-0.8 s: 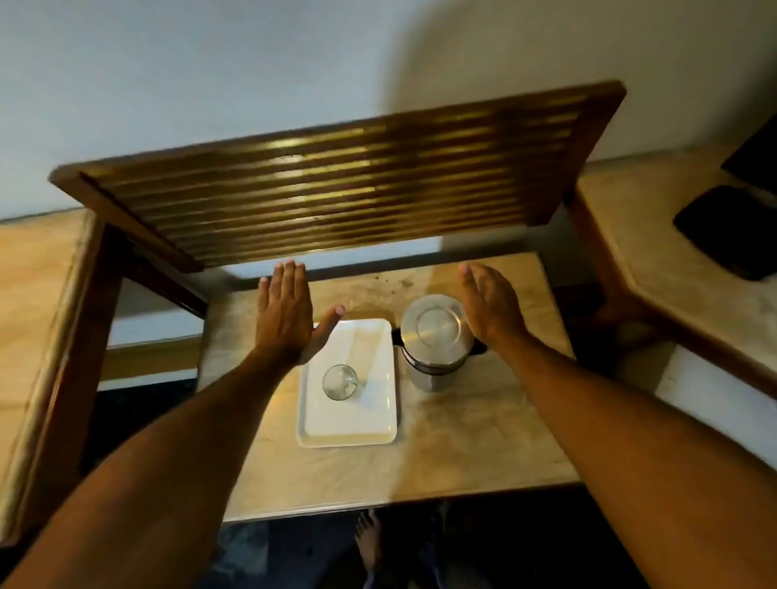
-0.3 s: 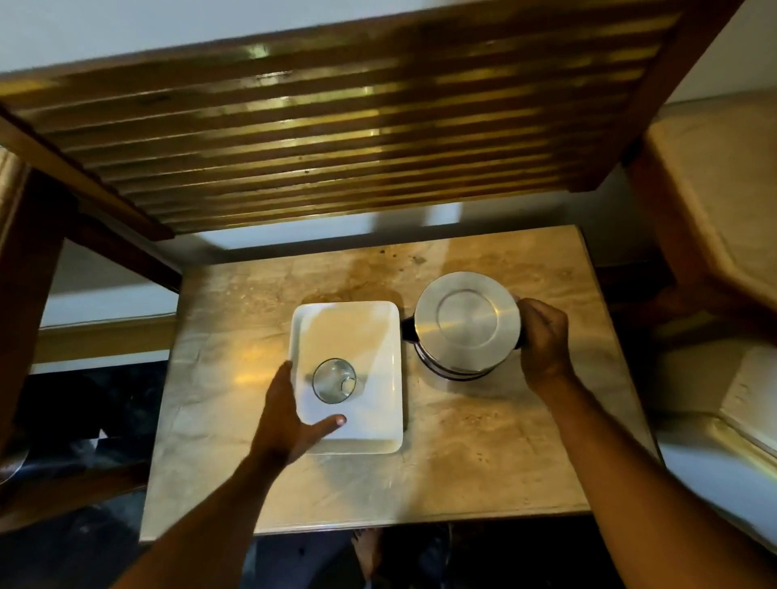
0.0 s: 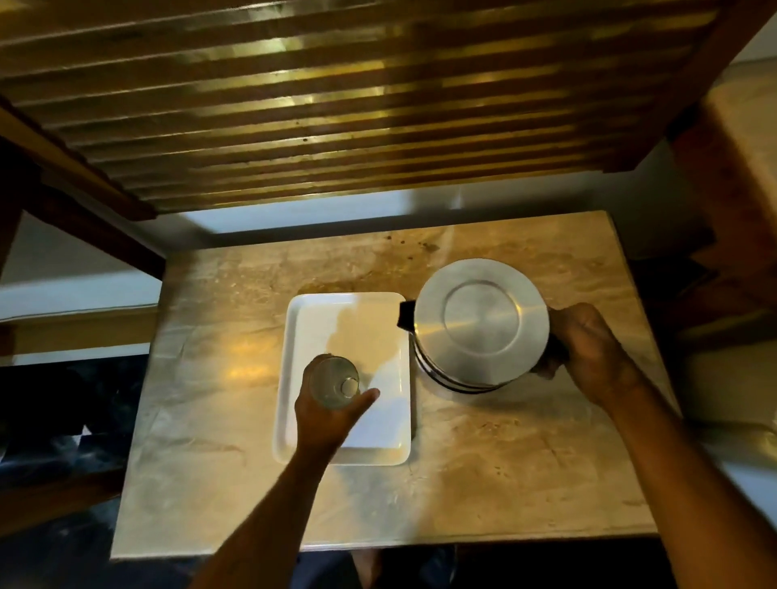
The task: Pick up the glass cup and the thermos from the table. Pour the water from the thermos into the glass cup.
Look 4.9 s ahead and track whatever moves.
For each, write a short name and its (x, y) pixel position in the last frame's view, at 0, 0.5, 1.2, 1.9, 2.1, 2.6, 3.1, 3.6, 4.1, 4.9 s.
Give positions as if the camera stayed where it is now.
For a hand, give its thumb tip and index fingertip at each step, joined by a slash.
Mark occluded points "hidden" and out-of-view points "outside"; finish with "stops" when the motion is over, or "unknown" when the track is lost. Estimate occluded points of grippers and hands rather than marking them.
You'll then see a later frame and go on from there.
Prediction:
clear drinking glass: (335, 383) (328, 380) (80, 185) hidden hidden hidden hidden hidden hidden hidden
steel thermos with blue handle: (477, 329) (450, 336) hidden hidden hidden hidden hidden hidden hidden hidden
left hand: (378, 393)/(338, 367) (365, 388)/(333, 365) (253, 278)/(177, 213) unknown
right hand: (534, 306)/(537, 362) (511, 321)/(513, 374) unknown

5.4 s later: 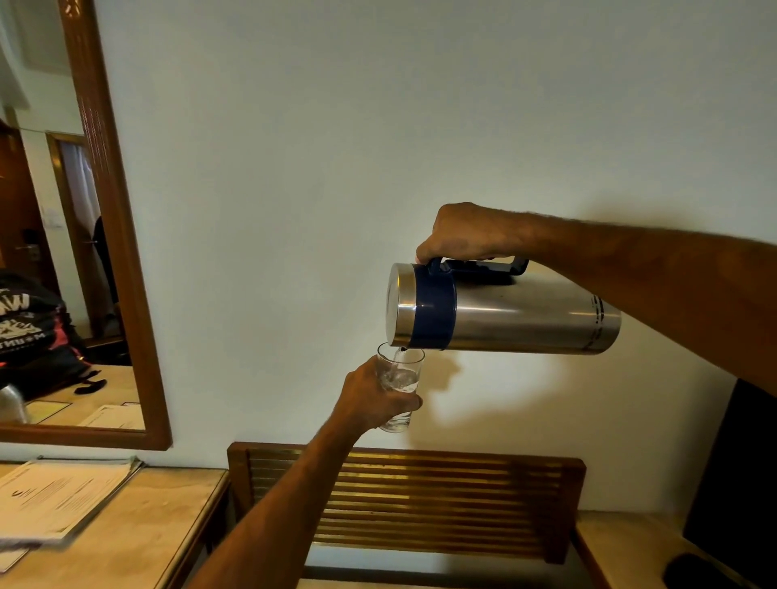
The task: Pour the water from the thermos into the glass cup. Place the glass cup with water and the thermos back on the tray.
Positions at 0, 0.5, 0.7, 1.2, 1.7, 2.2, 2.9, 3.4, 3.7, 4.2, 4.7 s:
clear drinking glass: (398, 386) (390, 386) (388, 388) (384, 386) (381, 403) (372, 487) outside outside outside outside outside
steel thermos with blue handle: (501, 311) (490, 310) (489, 308) (485, 341) (459, 427) (460, 517) outside outside outside outside outside
left hand: (423, 398)/(397, 366) (414, 396)/(392, 365) (414, 398)/(390, 366) (408, 396)/(387, 372) (408, 413)/(393, 390) (397, 517)/(374, 482) outside outside outside outside outside
right hand: (415, 261)/(437, 267) (402, 263)/(425, 266) (402, 262)/(424, 266) (435, 266)/(449, 278) (490, 357)/(496, 380) (500, 487)/(491, 488) outside outside outside outside outside

